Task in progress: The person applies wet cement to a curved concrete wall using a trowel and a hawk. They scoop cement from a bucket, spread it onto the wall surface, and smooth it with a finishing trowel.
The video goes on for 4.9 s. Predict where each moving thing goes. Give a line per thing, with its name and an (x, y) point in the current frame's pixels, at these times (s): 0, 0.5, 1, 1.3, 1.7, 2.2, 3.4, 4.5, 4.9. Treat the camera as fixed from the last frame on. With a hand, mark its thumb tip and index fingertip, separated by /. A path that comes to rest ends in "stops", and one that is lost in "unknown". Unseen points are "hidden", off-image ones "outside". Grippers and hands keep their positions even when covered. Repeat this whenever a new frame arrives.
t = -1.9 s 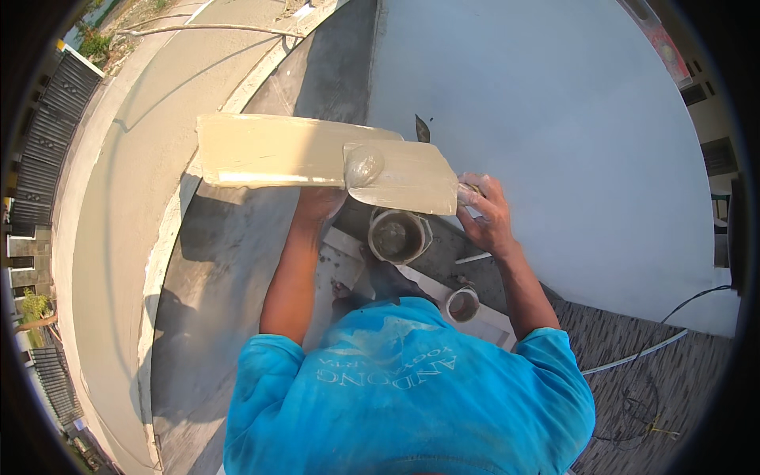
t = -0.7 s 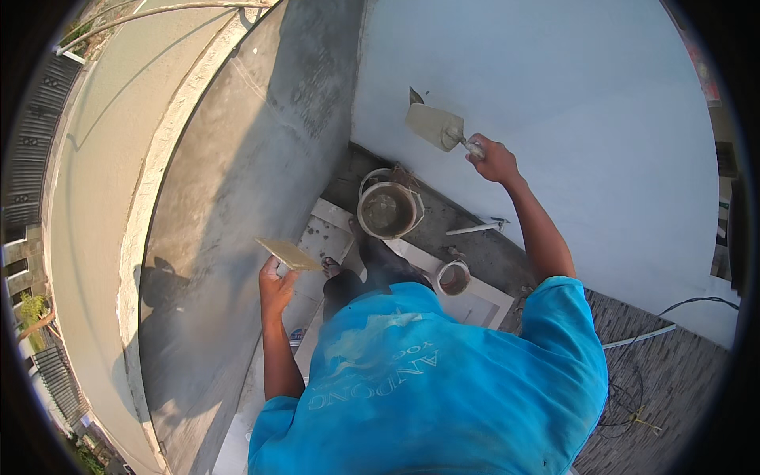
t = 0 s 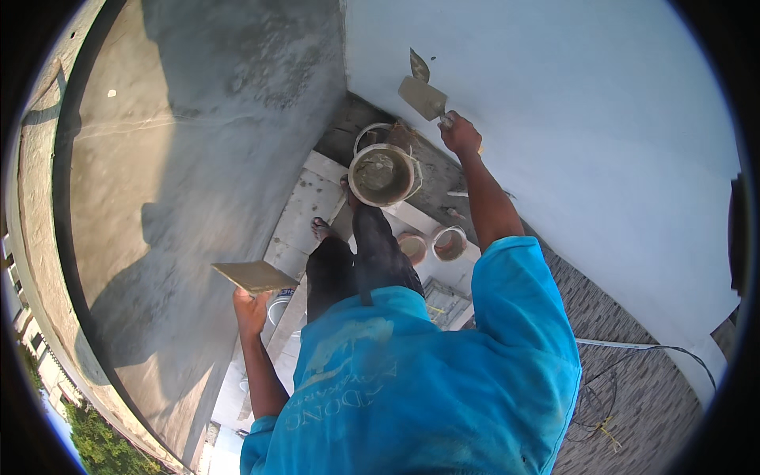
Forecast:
wooden-handled cement trowel: (427, 102) (424, 90) (433, 95) (432, 103) (437, 97) (437, 104) (428, 95) (416, 170) (393, 167)
long rectangular finishing trowel: (255, 277) (252, 274) (251, 274) (252, 271) (249, 272) (247, 272) (251, 271) (257, 282) (272, 292)
left hand: (270, 288)/(263, 277) (265, 285)/(261, 273) (265, 285)/(261, 274) (266, 281)/(262, 271) (263, 282)/(260, 272) (263, 284)/(259, 274) (265, 282)/(261, 271) (267, 293)/(264, 290) (279, 302)/(272, 303)
right hand: (439, 126)/(447, 116) (436, 121)/(444, 113) (446, 124)/(453, 117) (448, 130)/(455, 122) (450, 128)/(458, 121) (450, 131)/(458, 123) (444, 124)/(453, 115) (416, 199)/(426, 188) (392, 181)/(395, 180)

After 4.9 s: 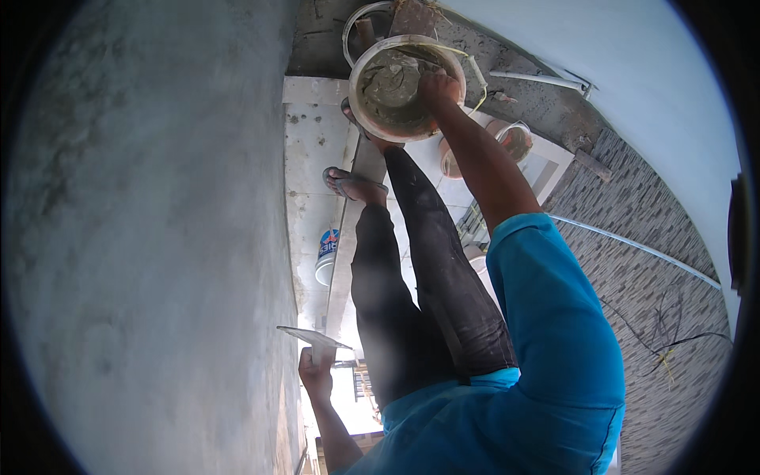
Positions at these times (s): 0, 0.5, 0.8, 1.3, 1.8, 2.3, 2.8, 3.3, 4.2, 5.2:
wooden-handled cement trowel: (418, 68) (407, 89) (392, 102) (403, 101) (450, 133) hidden hidden hidden hidden outside
long rectangular finishing trowel: (315, 340) (313, 336) (322, 335) (310, 336) (301, 348) (290, 412) outside hidden hidden hidden
left hand: (329, 350)/(323, 355) (331, 347)/(325, 349) (335, 345)/(329, 349) (324, 347)/(321, 349) (317, 362)/(312, 361) (321, 422)/(311, 411) outside outside unknown
right hand: (424, 90)/(426, 86) (419, 109)/(423, 106) (409, 110)/(413, 107) (433, 103)/(428, 89) (512, 159)/(500, 133) unknown

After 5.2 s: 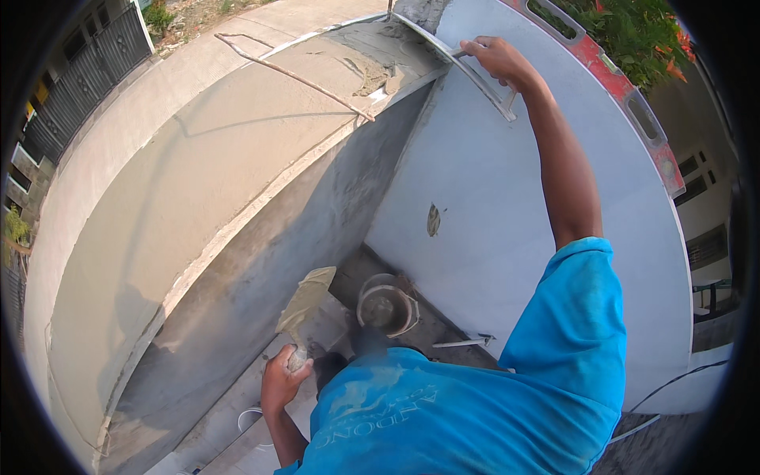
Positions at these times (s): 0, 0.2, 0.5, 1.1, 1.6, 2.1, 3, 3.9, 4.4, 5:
wooden-handled cement trowel: (303, 306) (310, 306) (309, 310) (310, 312) (301, 316) (300, 312) (296, 316) (293, 313) (287, 316) (292, 309)
long rectangular finishing trowel: (457, 63) (450, 59) (437, 55) (381, 55) (426, 48) (436, 41) (414, 51) (406, 51) (420, 47) (375, 71)
right hand: (463, 45)/(470, 50) (454, 42)/(459, 48) (434, 38)/(442, 48) (378, 30)/(383, 43) (413, 29)/(425, 27) (429, 20)/(437, 32) (408, 27)/(416, 31) (401, 28)/(405, 43) (433, 39)/(422, 38) (362, 56)/(370, 52)

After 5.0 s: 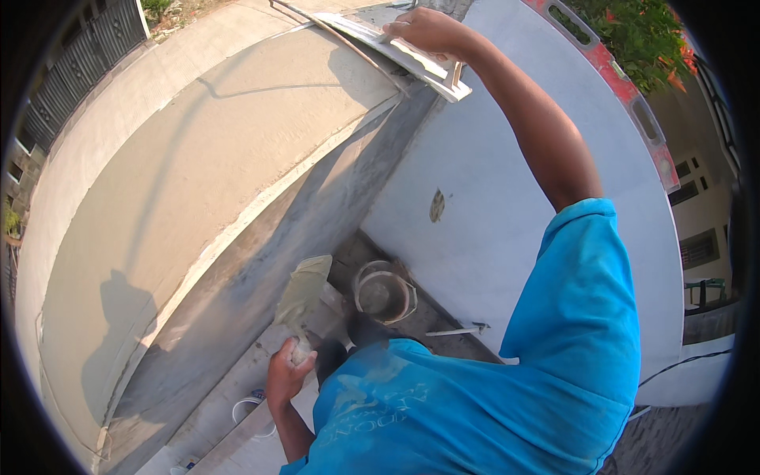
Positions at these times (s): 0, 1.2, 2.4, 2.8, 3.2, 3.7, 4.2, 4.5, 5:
wooden-handled cement trowel: (300, 298) (453, 200) (436, 221) (429, 166) (415, 64) (375, 55) (235, 186) (271, 274) (271, 292)
long rectangular finishing trowel: (398, 52) (589, 194) (557, 208) (460, 228) (501, 106) (464, 45) (461, 41) (451, 50) (429, 51)
left hand: (315, 354)/(300, 349) (438, 252)/(447, 254) (404, 256)/(426, 261) (422, 243)/(431, 233) (451, 158)/(436, 141) (427, 121)/(405, 110) (304, 336)/(287, 300) (299, 374)/(286, 353) (303, 380)/(292, 363)
right hand: (387, 35)/(393, 32) (546, 214)/(555, 176) (534, 233)/(523, 198) (473, 235)/(465, 236) (488, 183)/(515, 168) (457, 92)/(485, 83) (464, 31)/(480, 36) (458, 37)/(458, 45) (437, 40)/(440, 35)

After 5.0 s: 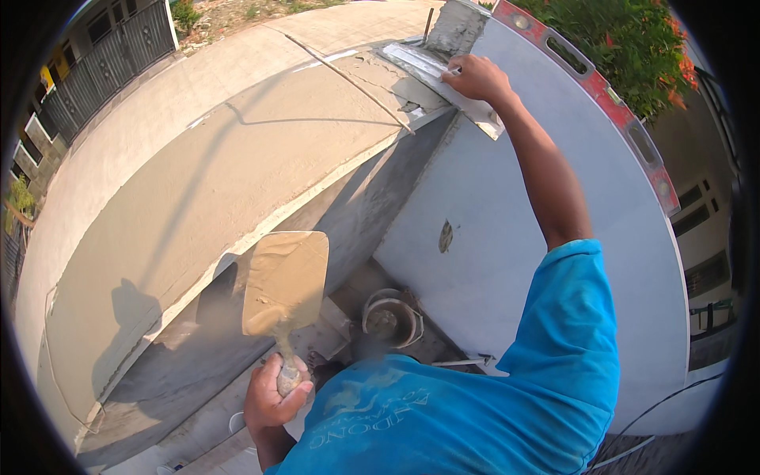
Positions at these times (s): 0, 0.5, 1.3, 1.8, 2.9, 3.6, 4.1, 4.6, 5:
wooden-handled cement trowel: (284, 299) (293, 305) (299, 316) (295, 318) (307, 319) (308, 320) (311, 317) (294, 324) (292, 325)
long rectangular finishing trowel: (441, 87) (419, 82) (405, 77) (474, 78) (495, 94) (483, 89) (454, 73) (440, 72) (474, 72)
left hand: (305, 384)/(296, 367) (314, 389)/(306, 373) (321, 397)/(312, 382) (316, 398)/(307, 381) (321, 403)/(313, 386) (323, 403)/(313, 385) (323, 401)/(314, 383) (317, 408)/(307, 390) (312, 407)/(301, 389)
right hand: (448, 76)/(451, 72) (418, 65)/(422, 70) (404, 63)/(405, 68) (481, 64)/(479, 71) (495, 80)/(493, 83) (487, 74)/(486, 77) (457, 52)/(458, 61) (452, 54)/(449, 63) (474, 50)/(470, 58)

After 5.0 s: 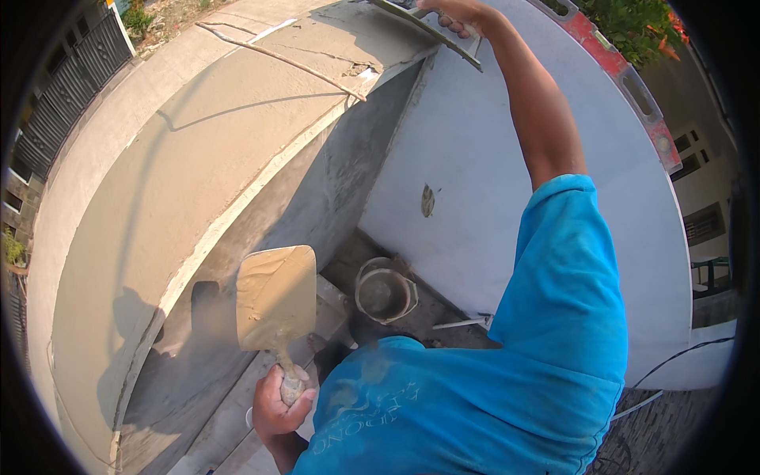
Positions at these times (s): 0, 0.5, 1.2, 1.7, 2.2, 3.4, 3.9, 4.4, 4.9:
wooden-handled cement trowel: (277, 313) (278, 307) (271, 316) (273, 310) (270, 315) (422, 214) (416, 211) (491, 94) (464, 52)
long rectangular finishing trowel: (427, 30) (397, 31) (418, 35) (445, 34) (384, 42) (439, 246) (439, 224) (384, 251) (345, 259)
left hand: (308, 391)/(295, 375) (306, 386)/(294, 370) (306, 391)/(296, 377) (307, 385)/(290, 369) (307, 387)/(290, 371) (442, 273)/(434, 261) (406, 247)/(400, 247) (369, 258)/(357, 250) (330, 280)/(319, 272)
right hand: (424, 8)/(421, 17) (396, 8)/(395, 20) (400, 10)/(397, 21) outside/(402, 3) (387, 24)/(379, 25) (431, 284)/(422, 260) (420, 282)/(406, 264) (489, 162)/(501, 141) (487, 103)/(487, 85)

